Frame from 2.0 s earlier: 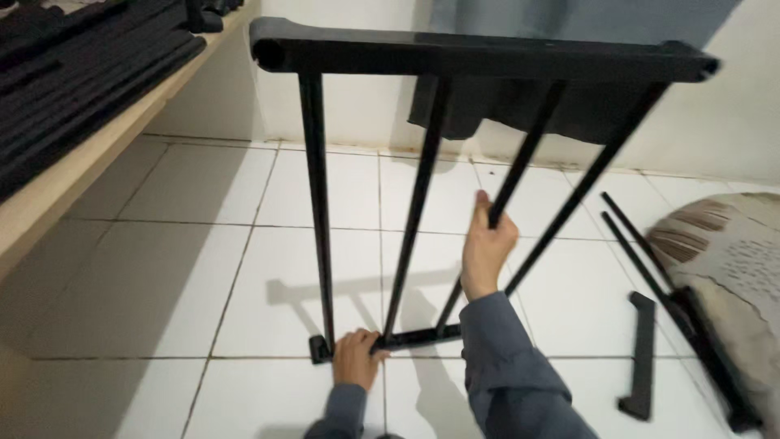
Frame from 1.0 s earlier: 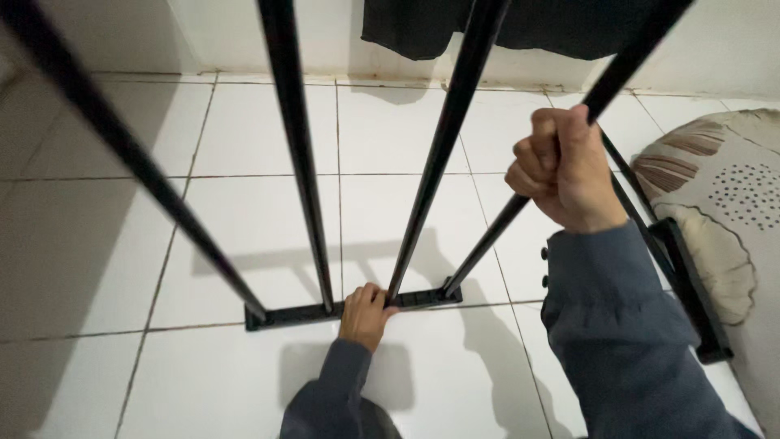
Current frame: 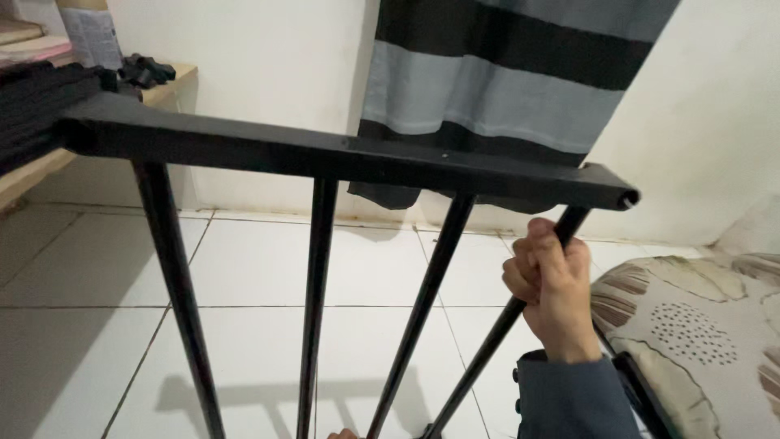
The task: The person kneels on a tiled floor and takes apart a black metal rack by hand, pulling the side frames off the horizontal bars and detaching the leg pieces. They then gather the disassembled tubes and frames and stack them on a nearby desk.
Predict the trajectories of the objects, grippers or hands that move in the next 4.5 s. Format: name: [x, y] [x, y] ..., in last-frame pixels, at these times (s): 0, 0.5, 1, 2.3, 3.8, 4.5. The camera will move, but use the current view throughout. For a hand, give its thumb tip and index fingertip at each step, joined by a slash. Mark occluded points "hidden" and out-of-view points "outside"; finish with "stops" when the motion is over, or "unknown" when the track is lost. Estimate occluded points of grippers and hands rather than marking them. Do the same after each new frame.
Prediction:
black four-bar rack shelf: [372, 299] [362, 281] [375, 270] [394, 345] [351, 346] [375, 375]
left hand: [369, 432]/[362, 416] [365, 421]/[356, 410] [373, 417]/[363, 404] outside/[224, 431] [211, 391]/[196, 365] [193, 420]/outside
right hand: [541, 224]/[539, 256] [492, 229]/[498, 253] [508, 238]/[506, 276] [501, 375]/[485, 395] [552, 360]/[547, 345] [506, 384]/[491, 401]

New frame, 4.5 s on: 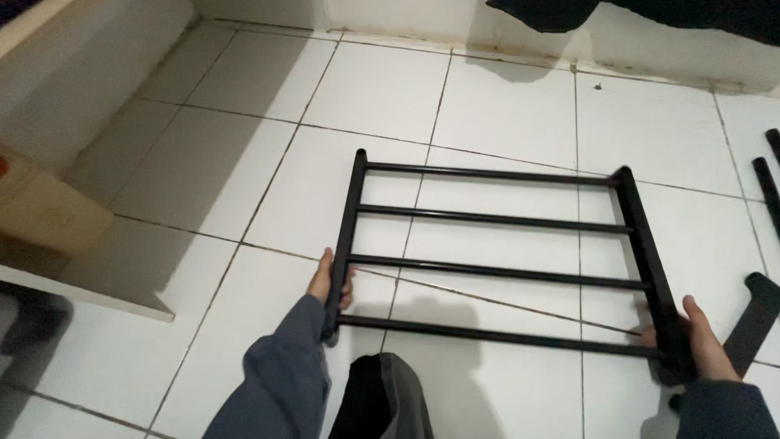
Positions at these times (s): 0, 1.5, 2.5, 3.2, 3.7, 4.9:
black four-bar rack shelf: [497, 246] [539, 256] [581, 346] [602, 417] [562, 420] [533, 244]
left hand: [324, 247]/[350, 273] [335, 186]/[347, 213] [273, 158]/[322, 173] [256, 111]/[355, 175] [206, 128]/[303, 142] [354, 257]/[338, 243]
right hand: [682, 297]/[648, 308] outside/[776, 310] outside outside outside outside/[738, 315]

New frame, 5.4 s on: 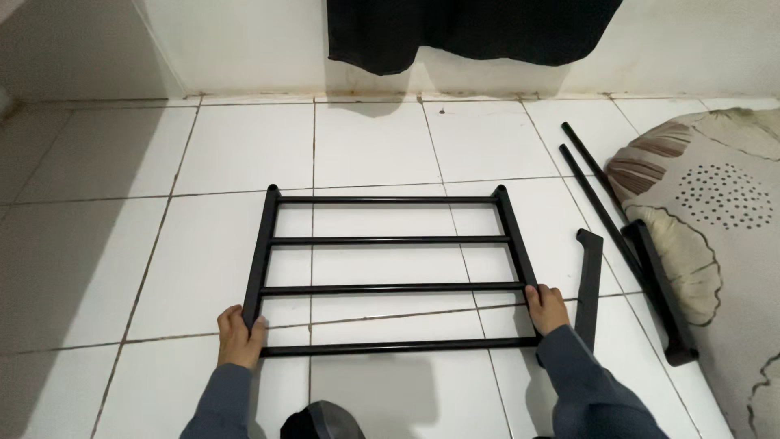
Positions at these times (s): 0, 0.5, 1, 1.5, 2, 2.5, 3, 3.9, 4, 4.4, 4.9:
black four-bar rack shelf: [392, 268] [397, 277] [396, 288] [394, 270] [330, 249] [243, 225] stops
black plastic side bracket: [589, 295] [589, 295] [589, 295] [589, 295] [589, 295] [610, 311] [518, 318] [446, 321] [448, 331] [459, 326] [464, 295]
black plastic side bracket: [661, 290] [661, 290] [661, 290] [661, 290] [661, 290] [661, 290] [661, 290] [661, 290] [661, 290] [680, 291] [580, 264]
black metal tube: [612, 232] [612, 232] [612, 232] [612, 232] [612, 232] [612, 232] [612, 232] [612, 232] [612, 232] [612, 232] [579, 229]
left hand: [260, 318]/[242, 310] [267, 312]/[241, 293] [292, 349]/[281, 308] [388, 358]/[387, 323] [401, 354]/[393, 323] [313, 356]/[291, 315] [489, 340]/[460, 319] [448, 338]/[437, 333] [444, 343]/[434, 337] [438, 364]/[422, 335] [453, 355]/[441, 314]
right hand: [526, 284]/[533, 287] [527, 294]/[538, 271] [517, 328]/[529, 299] [497, 353]/[524, 306] [397, 361]/[428, 316] [564, 341]/[602, 314] [504, 346]/[524, 315] [466, 372]/[462, 342] [518, 332]/[534, 318] [662, 343]/[690, 308] [579, 308]/[592, 276]

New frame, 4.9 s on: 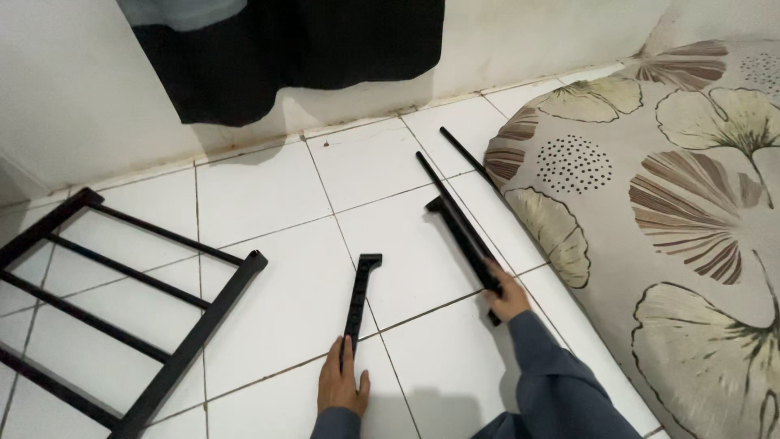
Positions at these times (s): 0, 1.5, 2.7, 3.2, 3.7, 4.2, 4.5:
black plastic side bracket: [357, 311] [367, 345] [379, 326] [371, 313] stops
black metal tube: [463, 219] [502, 280] [300, 320] [354, 180] [439, 185] [460, 162] [459, 175]
black metal tube: [469, 159] [469, 159] [469, 159] [469, 159] [469, 159] [497, 182] [540, 153]
left hand: [364, 372]/[346, 334] [368, 415]/[364, 405] [389, 387]/[388, 379] [406, 310]/[400, 308] [453, 293]/[449, 292] [461, 271]/[460, 275] [452, 264]/[456, 252]
right hand: [485, 294]/[490, 261] [413, 355]/[423, 337] [352, 188]/[335, 157] [392, 166]/[377, 111] [509, 216]/[507, 192] [517, 207]/[521, 197] [527, 215]/[514, 203]

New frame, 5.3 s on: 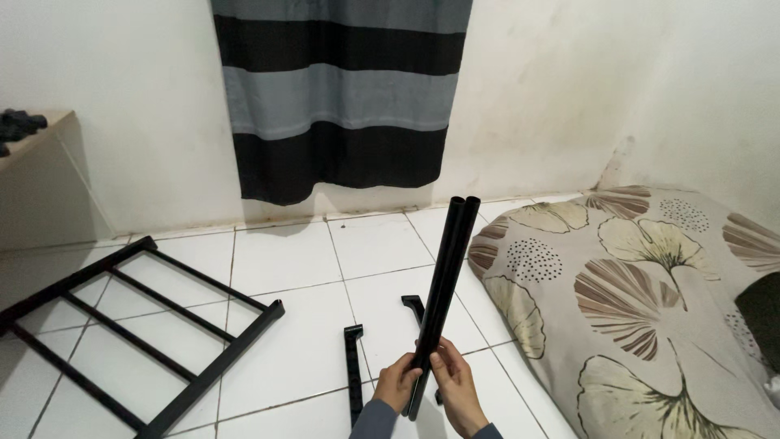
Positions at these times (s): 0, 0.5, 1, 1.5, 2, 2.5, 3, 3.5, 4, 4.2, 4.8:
black plastic side bracket: [353, 376] [353, 376] [353, 376] [353, 376] [356, 387] [357, 385] [347, 383] [326, 373] [328, 359] [321, 359] [323, 366]
black metal tube: [436, 299] [439, 301] [352, 289] [388, 283] [450, 344] [424, 341] [433, 314] [385, 272] [422, 274] [404, 264] [348, 266]
black metal tube: [448, 299] [453, 299] [479, 309] [469, 340] [445, 332] stops
left hand: [419, 369]/[418, 358] [420, 371]/[419, 359] [366, 360]/[361, 361] [384, 360]/[392, 362] outside/[347, 408] outside/[368, 433] outside/[369, 421] [365, 409]/[361, 394] [369, 407]/[361, 382] [369, 401]/[361, 383] [366, 395]/[360, 383]
right hand: [432, 350]/[426, 337] [434, 358]/[429, 343] [492, 360]/[496, 340] [466, 372]/[481, 352] [482, 288]/[479, 314] [428, 308]/[432, 338] [427, 293]/[430, 323] [367, 277]/[374, 299] [410, 265]/[407, 289] [393, 262]/[389, 282] [357, 233]/[357, 197]

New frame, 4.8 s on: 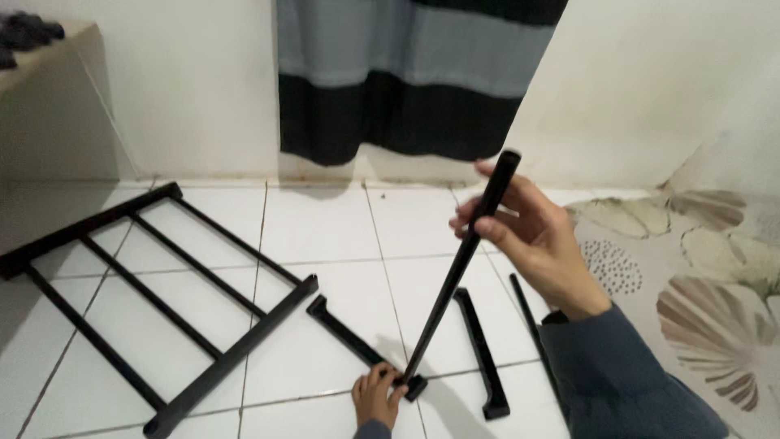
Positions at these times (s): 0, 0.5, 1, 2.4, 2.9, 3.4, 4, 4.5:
black plastic side bracket: [360, 349] [350, 357] [345, 359] [362, 349] [376, 337] [386, 339] [406, 345] [429, 338]
black metal tube: [458, 266] [460, 283] [456, 276] [443, 272] [447, 266] [452, 268] [454, 272] [433, 283]
left hand: [407, 389]/[400, 374] [403, 384]/[396, 377] [408, 395]/[401, 377] [411, 403]/[398, 379] [407, 396]/[398, 365] [408, 400]/[403, 362] [405, 405]/[410, 366] [411, 398]/[397, 371]
right hand: [479, 225]/[478, 175] [482, 233]/[480, 171] [484, 201]/[487, 146] [464, 180]/[476, 173] [486, 179]/[497, 168] [487, 173]/[478, 157] [512, 136]/[505, 203] [481, 168]/[467, 216]

